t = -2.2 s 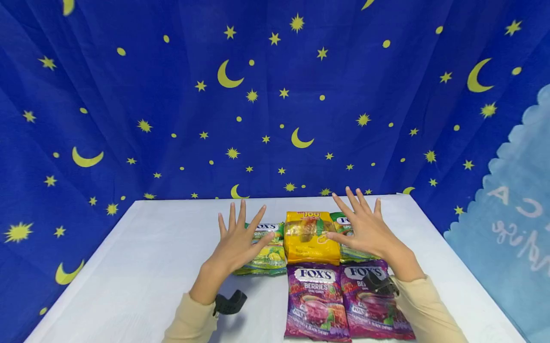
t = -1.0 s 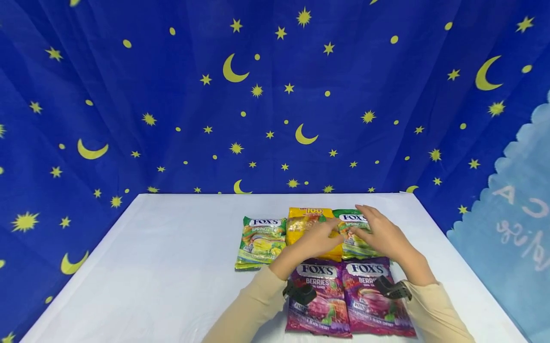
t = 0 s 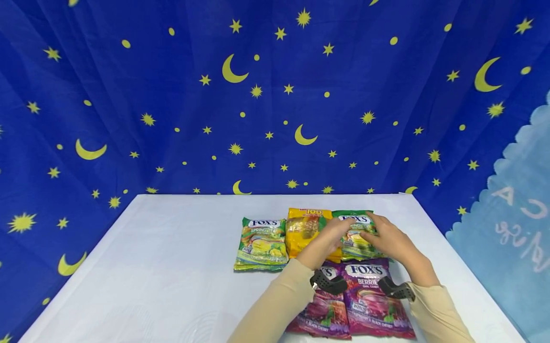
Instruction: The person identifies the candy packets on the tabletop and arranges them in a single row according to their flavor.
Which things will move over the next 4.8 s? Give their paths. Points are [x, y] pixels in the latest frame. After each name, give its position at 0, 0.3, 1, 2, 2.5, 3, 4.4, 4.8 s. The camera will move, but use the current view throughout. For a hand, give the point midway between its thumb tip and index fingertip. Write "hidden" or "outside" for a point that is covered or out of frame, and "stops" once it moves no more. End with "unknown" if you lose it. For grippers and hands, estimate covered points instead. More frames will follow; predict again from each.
green Fox's candy bag: [356, 235] [356, 235] [359, 233] [364, 228] [361, 227] [340, 228] [280, 234] [262, 231]
left hand: [347, 221] [341, 218] [345, 223] [342, 223] [336, 221] [319, 220] [259, 228] [240, 226]
right hand: [362, 223] [368, 228] [377, 232] [378, 224] [372, 223] [354, 224] [298, 228] [277, 225]

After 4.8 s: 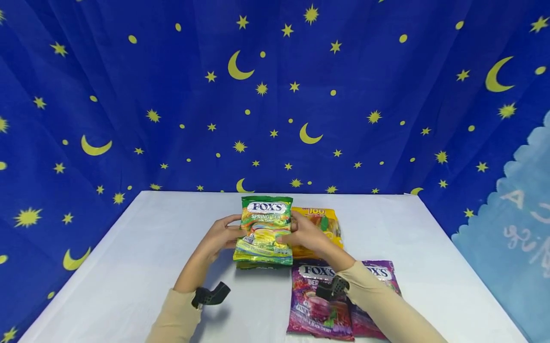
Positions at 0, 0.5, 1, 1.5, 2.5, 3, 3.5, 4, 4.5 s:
green Fox's candy bag: [265, 230] [236, 226] [214, 224] [201, 225] [197, 231] stops
green Fox's candy bag: [260, 265] [260, 265] [260, 265] [260, 265] [260, 265] [260, 265] [260, 265] [260, 265] [262, 245]
left hand: [243, 224] [216, 223] [191, 221] [176, 221] [169, 231] [167, 222] [211, 213] [239, 230] [241, 238]
right hand: [281, 224] [257, 220] [232, 219] [214, 224] [213, 231] [225, 228] [263, 222] [276, 234] [280, 238]

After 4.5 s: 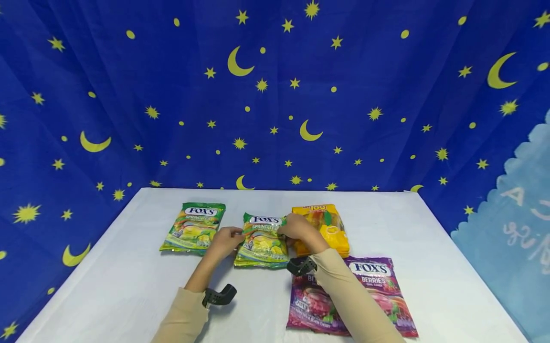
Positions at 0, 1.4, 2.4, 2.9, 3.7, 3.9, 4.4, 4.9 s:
green Fox's candy bag: [263, 240] [275, 229] [289, 236] [290, 239] [254, 236] [245, 234] [234, 231] [231, 230]
left hand: [241, 235] [253, 225] [267, 231] [267, 232] [233, 230] [223, 229] [214, 225] [211, 224]
right hand: [280, 235] [291, 218] [308, 228] [307, 232] [270, 229] [259, 227] [247, 228] [245, 227]

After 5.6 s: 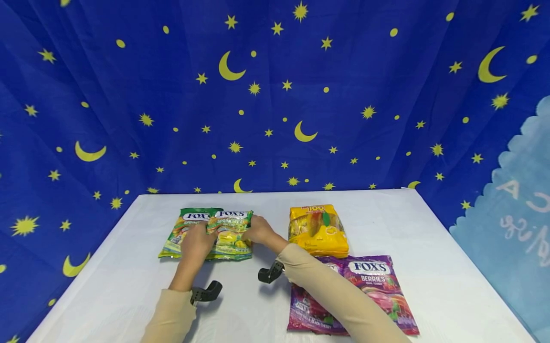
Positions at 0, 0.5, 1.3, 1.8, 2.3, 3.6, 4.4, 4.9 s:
left hand: [208, 229] [208, 229] [236, 220] [282, 226] [289, 226] [296, 226] [288, 217] [284, 216]
right hand: [242, 232] [242, 232] [254, 231] [302, 212] [331, 218] [329, 225] [325, 222] [322, 222]

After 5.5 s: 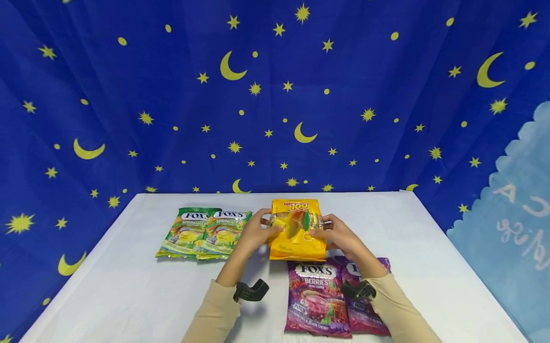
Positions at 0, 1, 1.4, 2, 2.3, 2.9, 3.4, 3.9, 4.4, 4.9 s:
yellow mango candy bag: [297, 230] [269, 229] stops
left hand: [275, 219] [249, 223] [250, 224] [249, 223] [249, 223] [253, 228] [271, 243] [285, 266] [292, 281] [293, 285]
right hand: [312, 226] [285, 228] [285, 228] [287, 228] [290, 230] [310, 239] [328, 250] [343, 277] [338, 281] [338, 282]

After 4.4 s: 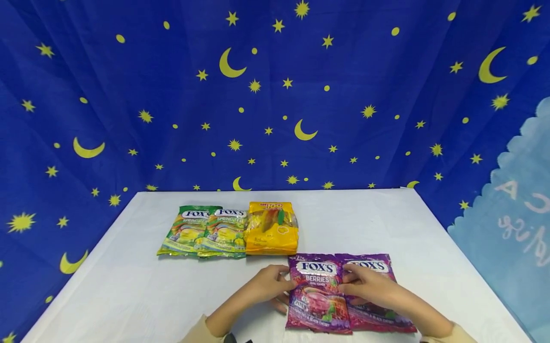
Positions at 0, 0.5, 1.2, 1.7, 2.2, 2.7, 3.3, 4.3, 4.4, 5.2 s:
purple Fox's berries candy bag: [317, 293] [317, 293] [315, 295] [315, 280] [314, 272] [317, 268] [329, 243] [323, 227] [322, 227] [320, 231]
left hand: [292, 278] [294, 282] [294, 283] [292, 267] [291, 259] [296, 253] [308, 231] [303, 224] stops
right hand: [339, 278] [338, 279] [337, 283] [335, 268] [335, 261] [340, 257] [350, 235] [337, 219] [336, 220] [333, 224]

